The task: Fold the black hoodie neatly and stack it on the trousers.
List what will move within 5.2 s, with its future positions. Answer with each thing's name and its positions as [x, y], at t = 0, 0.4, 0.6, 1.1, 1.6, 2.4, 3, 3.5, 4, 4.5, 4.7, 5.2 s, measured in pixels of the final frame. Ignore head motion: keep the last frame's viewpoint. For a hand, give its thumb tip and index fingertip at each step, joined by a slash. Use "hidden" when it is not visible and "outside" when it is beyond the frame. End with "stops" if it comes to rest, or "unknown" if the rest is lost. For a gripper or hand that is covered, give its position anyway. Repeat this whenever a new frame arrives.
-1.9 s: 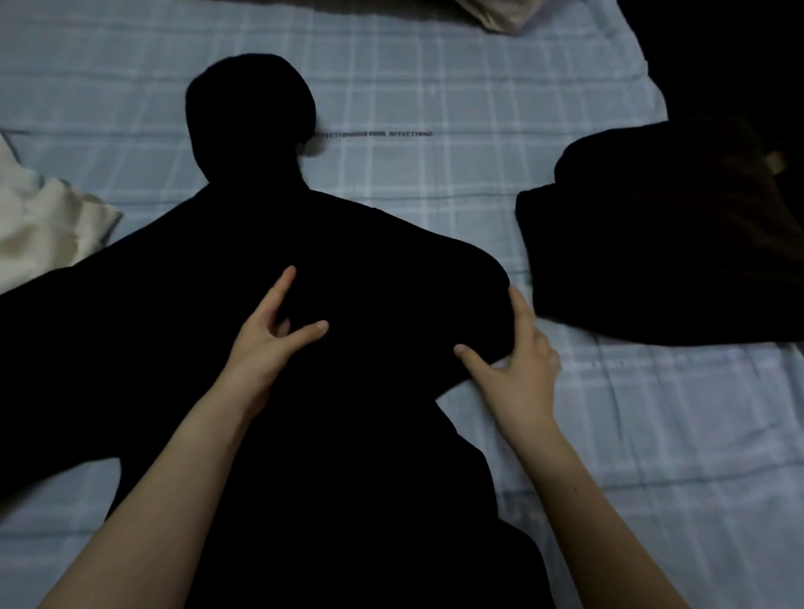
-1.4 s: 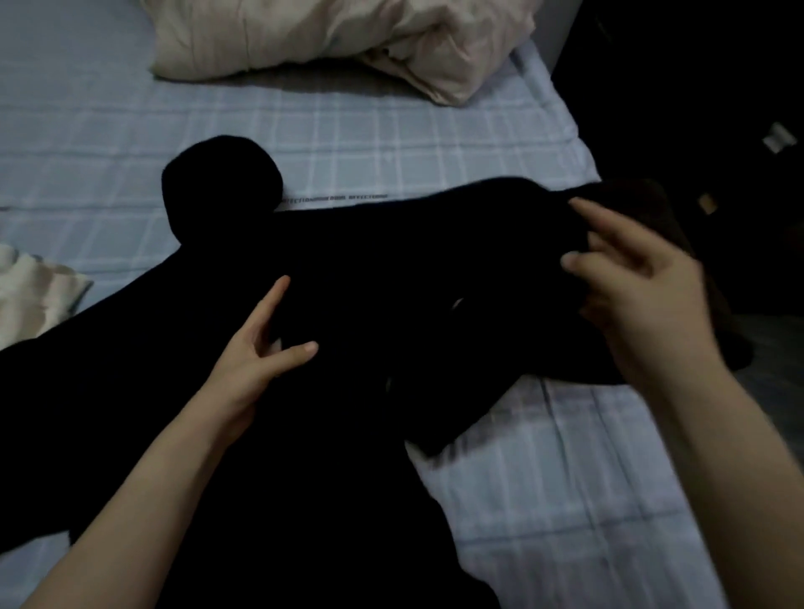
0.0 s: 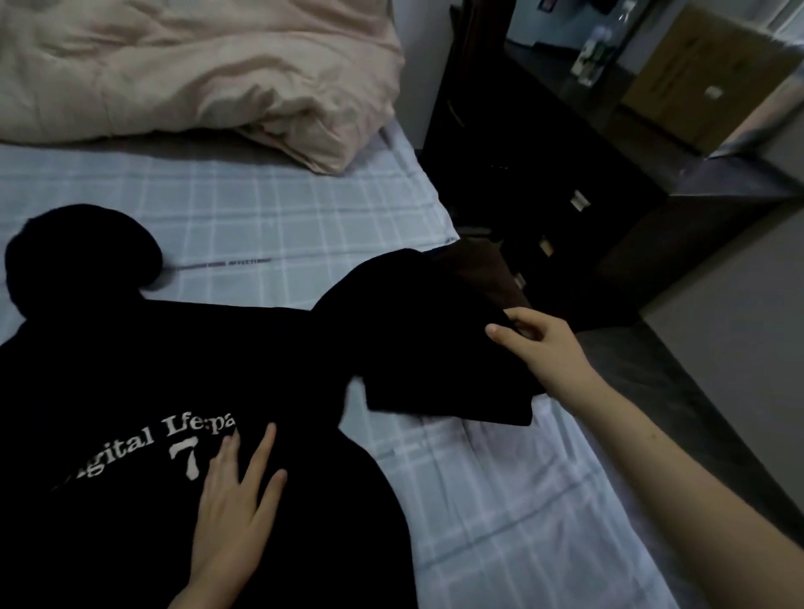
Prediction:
black hoodie: [144, 502] [200, 525] [231, 522] [267, 459] [289, 445] [315, 433] [293, 438] [287, 454] [180, 529] [150, 552] [133, 562] [168, 554]
left hand: [279, 471]/[267, 422] [328, 412]/[309, 377] [333, 413]/[310, 378] [459, 312]/[453, 285] [463, 336]/[451, 303] [484, 326]/[466, 284] [462, 328]/[448, 299] [275, 364]/[248, 338] [101, 453]/[88, 424] [85, 487]/[74, 441] [84, 487]/[72, 441] [88, 469]/[72, 418]
right hand: [488, 327]/[485, 327] [486, 336]/[482, 341] [486, 331]/[481, 333] [541, 269]/[532, 247] [529, 316]/[545, 295] [540, 268]/[564, 234] [543, 293]/[565, 259] [431, 293]/[445, 239] [182, 409]/[208, 335] [133, 480]/[131, 406] [123, 480]/[145, 399] [193, 382]/[207, 347]

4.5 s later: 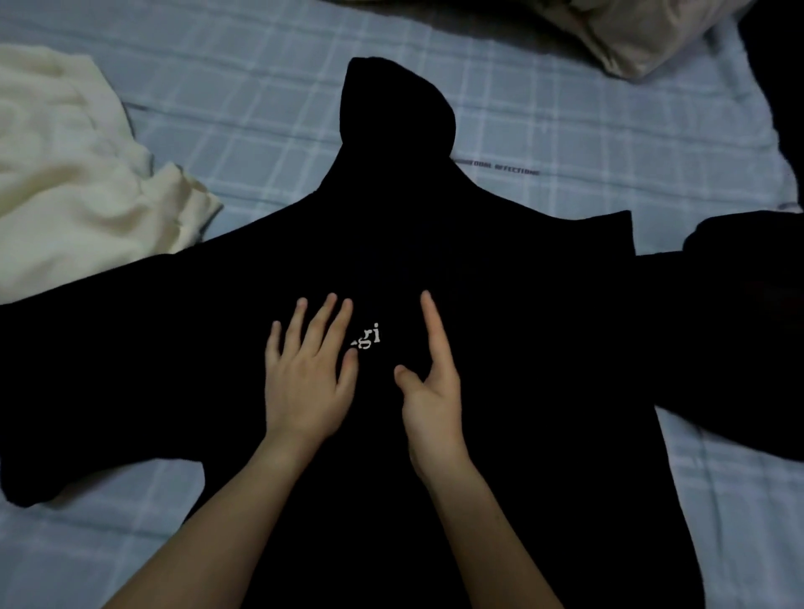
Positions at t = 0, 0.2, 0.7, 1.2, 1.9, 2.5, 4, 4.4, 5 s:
black hoodie: [402, 439] [393, 443] [409, 446] [414, 443] [423, 444] [426, 436] [370, 455] [370, 455] [400, 449]
left hand: [350, 350]/[345, 304] [349, 350]/[344, 304] [384, 343]/[371, 286] [494, 352]/[499, 308] [399, 349]/[367, 300] [474, 365]/[458, 304] [92, 437]/[96, 378] [57, 435]/[90, 382] [69, 423]/[28, 359]
right hand: [398, 365]/[421, 294] [397, 363]/[439, 292] [478, 290]/[492, 255] [619, 333]/[642, 288] [502, 351]/[496, 310] [580, 305]/[592, 267] [221, 396]/[225, 335] [249, 345]/[276, 304] [291, 321]/[293, 285]

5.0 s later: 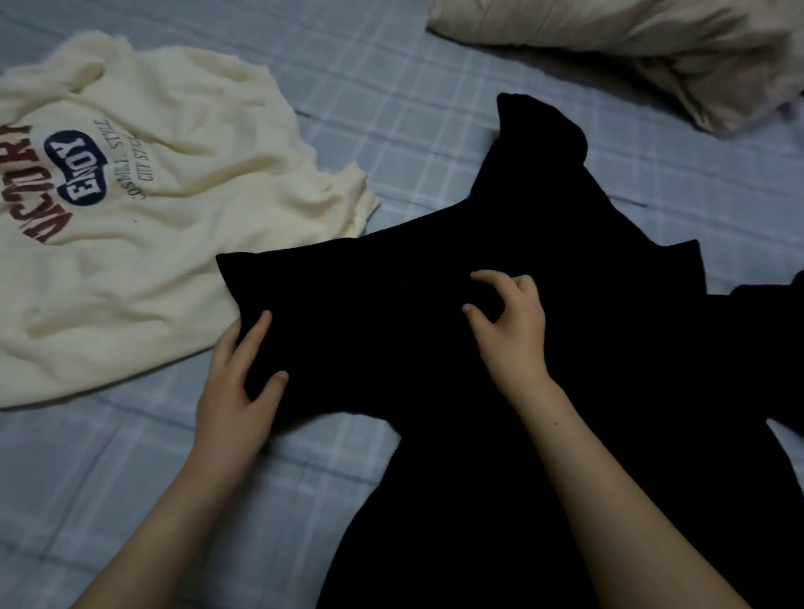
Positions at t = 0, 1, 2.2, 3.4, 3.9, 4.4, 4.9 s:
black hoodie: [553, 427] [513, 420] [542, 427] [527, 411] [527, 411] [510, 372] [543, 385]
left hand: [281, 371]/[266, 310] [648, 345]/[622, 299] [506, 293]/[459, 261] [522, 291]/[508, 245] [487, 177]/[470, 166] [512, 156]/[491, 135] [583, 171]/[563, 134]
right hand: [469, 305]/[475, 274] outside [596, 305]/[601, 263] [567, 282]/[559, 245] [598, 154]/[602, 137] [554, 170]/[571, 135] [683, 184]/[704, 126]

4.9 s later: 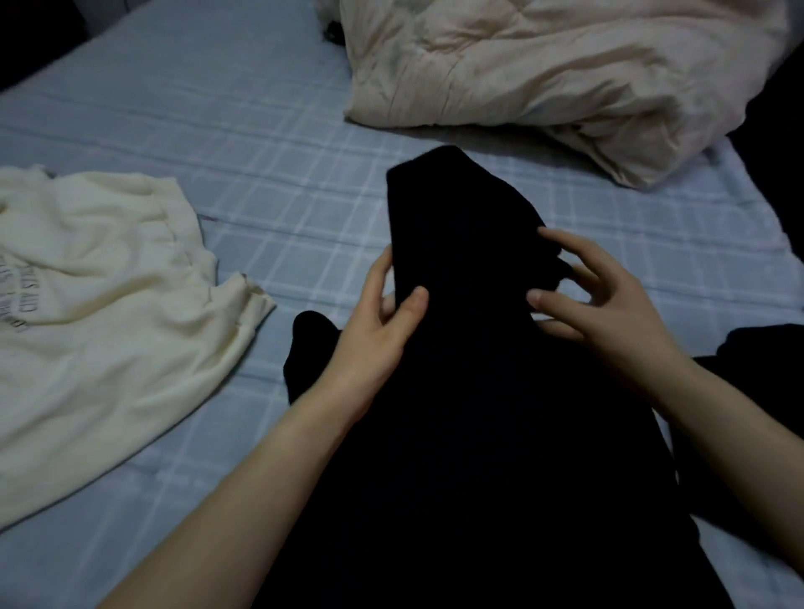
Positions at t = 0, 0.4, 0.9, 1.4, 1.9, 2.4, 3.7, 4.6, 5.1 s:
black hoodie: [477, 483] [475, 550] [468, 553] [460, 556] [460, 556] [460, 556] [469, 537] [468, 533] [461, 539]
left hand: [420, 288]/[405, 246] [450, 400]/[419, 343] [340, 343]/[387, 371] [481, 529]/[460, 456] [471, 523]/[454, 458] [474, 521]/[460, 454] outside outside outside
right hand: [528, 294]/[540, 232] [542, 406]/[549, 359] [641, 456]/[648, 452] [498, 515]/[495, 456] [492, 510]/[491, 455] [490, 511]/[497, 453] outside outside outside

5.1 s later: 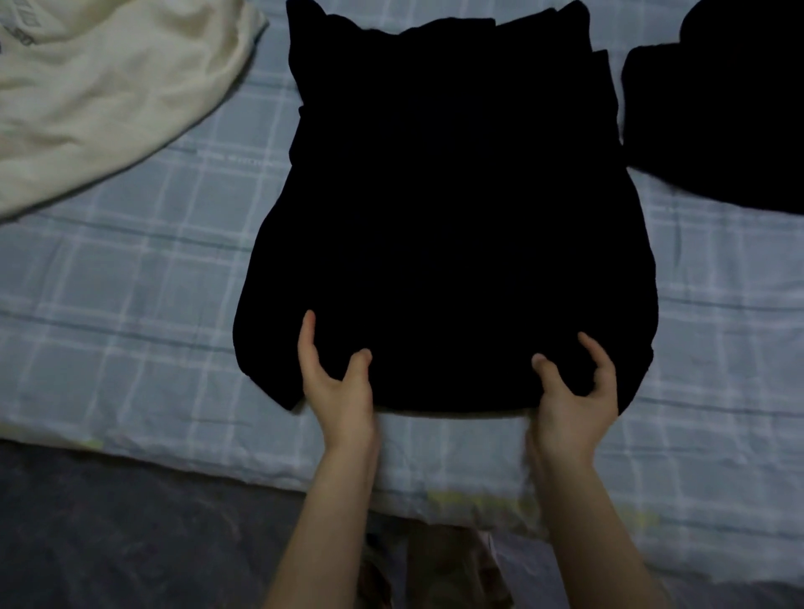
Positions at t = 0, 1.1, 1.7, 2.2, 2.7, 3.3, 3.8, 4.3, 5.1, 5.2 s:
black hoodie: [446, 226] [452, 167] [449, 166] [451, 146] [443, 148] [456, 116] [440, 77] [453, 67] stops
left hand: [366, 347]/[310, 308] [385, 132]/[323, 61] [399, 72]/[356, 32] [404, 50]/outside [404, 61]/[367, 19] [403, 197]/[410, 139] outside/[350, 8] [453, 54]/[451, 30] [475, 63]/[472, 39] [476, 66]/[472, 38]
right hand: [542, 356]/[581, 335] [636, 140]/[678, 89] [529, 77]/[544, 50] [537, 46]/[553, 21] [521, 56]/[531, 37] [507, 142]/[497, 101] outside [485, 65]/[486, 29] [532, 77]/[537, 45] [534, 75]/[539, 44]

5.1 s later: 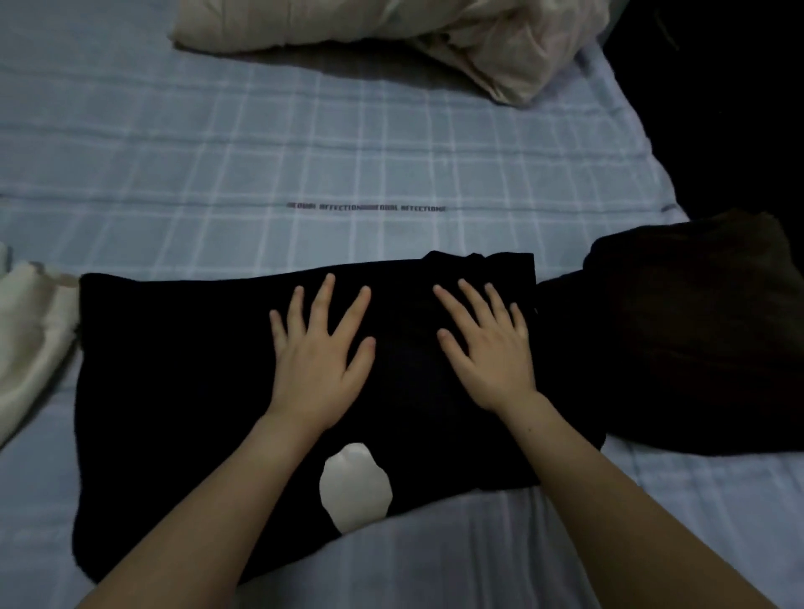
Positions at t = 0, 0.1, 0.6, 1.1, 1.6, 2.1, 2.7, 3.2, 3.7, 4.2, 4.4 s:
black hoodie: [327, 396] [327, 396] [327, 396] [327, 396] [297, 444] [293, 450] outside outside outside [384, 486] [389, 487]
left hand: [370, 341]/[364, 296] [372, 342]/[364, 296] [196, 398]/[196, 346] [103, 477]/[65, 442] [120, 562]/[60, 512] [110, 505]/[59, 441] outside outside outside/[270, 467] [506, 522]/[480, 419] [500, 530]/[478, 424]
right hand: [441, 331]/[440, 289] [443, 331]/[441, 288] [289, 365]/[285, 310] [299, 349]/[292, 300] [284, 392]/[282, 333] [292, 386]/[281, 331] [118, 562]/[117, 475] [182, 533]/[191, 450] [479, 506]/[482, 435] [510, 525]/[498, 467] [521, 541]/[523, 474]

